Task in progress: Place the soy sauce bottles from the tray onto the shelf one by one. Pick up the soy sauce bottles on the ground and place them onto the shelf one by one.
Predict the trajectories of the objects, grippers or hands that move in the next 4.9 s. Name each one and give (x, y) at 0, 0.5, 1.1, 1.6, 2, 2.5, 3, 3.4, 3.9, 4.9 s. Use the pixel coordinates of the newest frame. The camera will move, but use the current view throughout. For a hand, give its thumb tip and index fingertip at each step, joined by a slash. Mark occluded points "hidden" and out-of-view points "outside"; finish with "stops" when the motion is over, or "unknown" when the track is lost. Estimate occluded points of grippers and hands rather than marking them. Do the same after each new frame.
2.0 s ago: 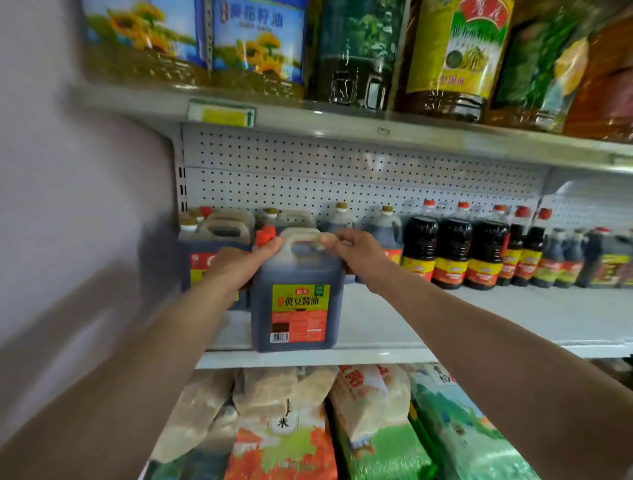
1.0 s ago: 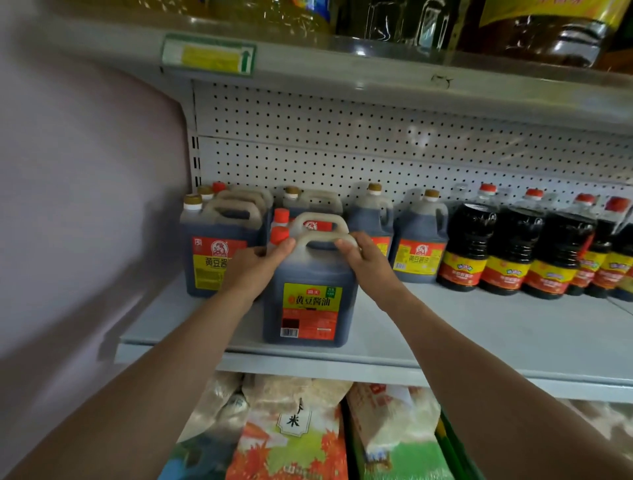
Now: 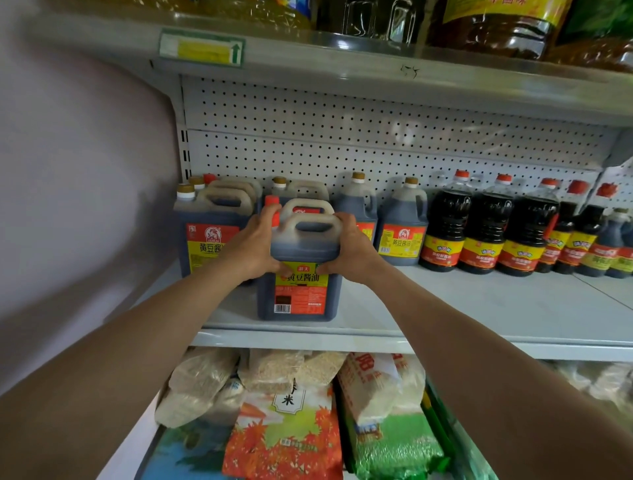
large rectangular soy sauce jug with red cap: (300, 271) (299, 260) (297, 249) (299, 249) (283, 245) stops
left hand: (291, 277)/(283, 206) (288, 263)/(274, 205) (286, 249)/(274, 192) (293, 242)/(272, 182) (346, 287)/(323, 256) outside outside outside outside outside
right hand: (317, 273)/(333, 219) (312, 260)/(329, 210) (310, 247)/(326, 203) (321, 251)/(346, 212) (394, 297)/(404, 257) outside outside outside outside outside

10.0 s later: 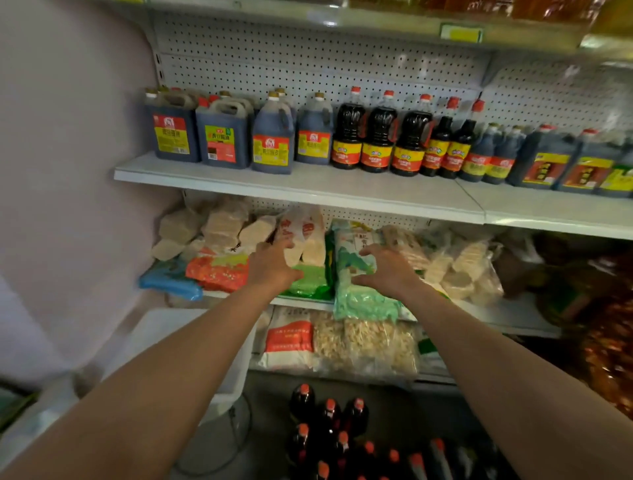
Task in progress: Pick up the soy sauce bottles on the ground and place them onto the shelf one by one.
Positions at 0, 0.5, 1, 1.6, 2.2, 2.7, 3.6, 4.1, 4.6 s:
gold-capped soy sauce jug with yellow label: outside outside outside outside outside outside outside outside (268, 415)
left hand: (306, 275)/(292, 246) (293, 410)/(282, 380) outside outside outside outside outside outside (275, 354)/(273, 368)
right hand: (350, 281)/(362, 255) (350, 428)/(365, 407) outside outside outside outside outside outside (308, 400)/(313, 369)

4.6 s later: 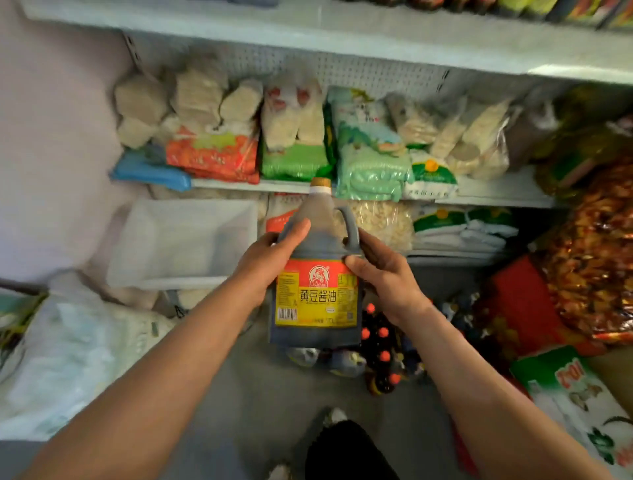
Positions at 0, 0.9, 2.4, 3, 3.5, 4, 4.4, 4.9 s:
gold-capped soy sauce jug with yellow label: (316, 272) outside outside outside outside outside stops
left hand: (308, 217)/(299, 236) outside outside outside outside outside (349, 135)/(324, 100) (333, 251)/(314, 218)
right hand: (346, 260)/(346, 232) outside outside outside outside outside (399, 115)/(404, 90) (392, 252)/(400, 230)

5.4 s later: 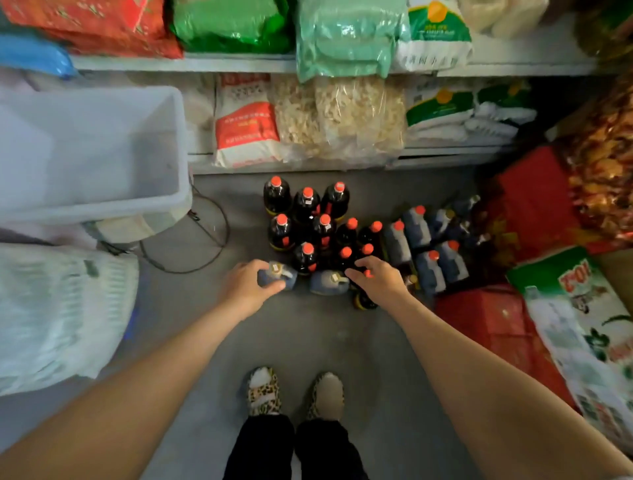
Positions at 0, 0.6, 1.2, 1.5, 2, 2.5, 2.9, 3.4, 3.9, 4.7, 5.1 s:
gold-capped soy sauce jug with yellow label: (328, 282) (328, 282) (327, 298) (321, 301) (322, 299) (321, 300) (318, 300) (304, 312) (193, 247) hidden hidden
left hand: (282, 285)/(268, 271) (323, 283)/(320, 269) (322, 287)/(318, 271) (320, 293)/(317, 276) (321, 301)/(316, 275) (321, 294)/(313, 275) (317, 297)/(312, 294) (298, 309)/(294, 314) (245, 216)/(241, 241) unknown
right hand: (346, 270)/(356, 264) (343, 282)/(352, 276) (341, 286)/(343, 281) (338, 290)/(339, 286) (328, 303)/(341, 284) (329, 296)/(336, 284) (328, 306)/(332, 298) (316, 326)/(319, 320) (278, 255)/(287, 249) outside unknown

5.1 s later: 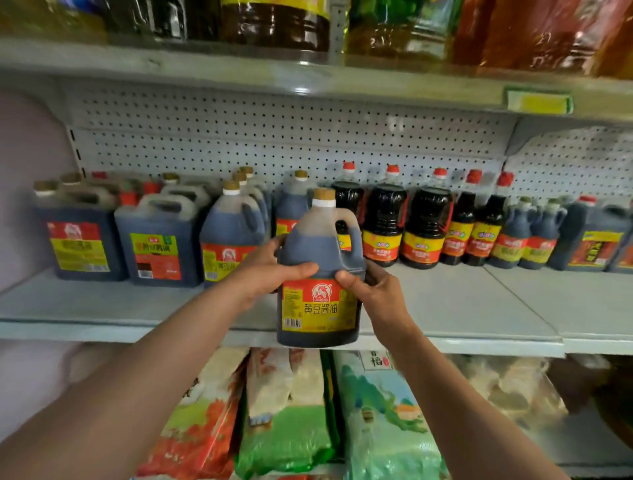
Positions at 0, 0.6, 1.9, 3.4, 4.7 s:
gold-capped soy sauce jug with yellow label: (319, 275) (296, 247) (313, 302) hidden hidden
left hand: (319, 267)/(299, 238) (301, 253)/(287, 225) outside outside outside
right hand: (338, 274)/(342, 261) (311, 271)/(328, 246) outside/(418, 467) outside outside

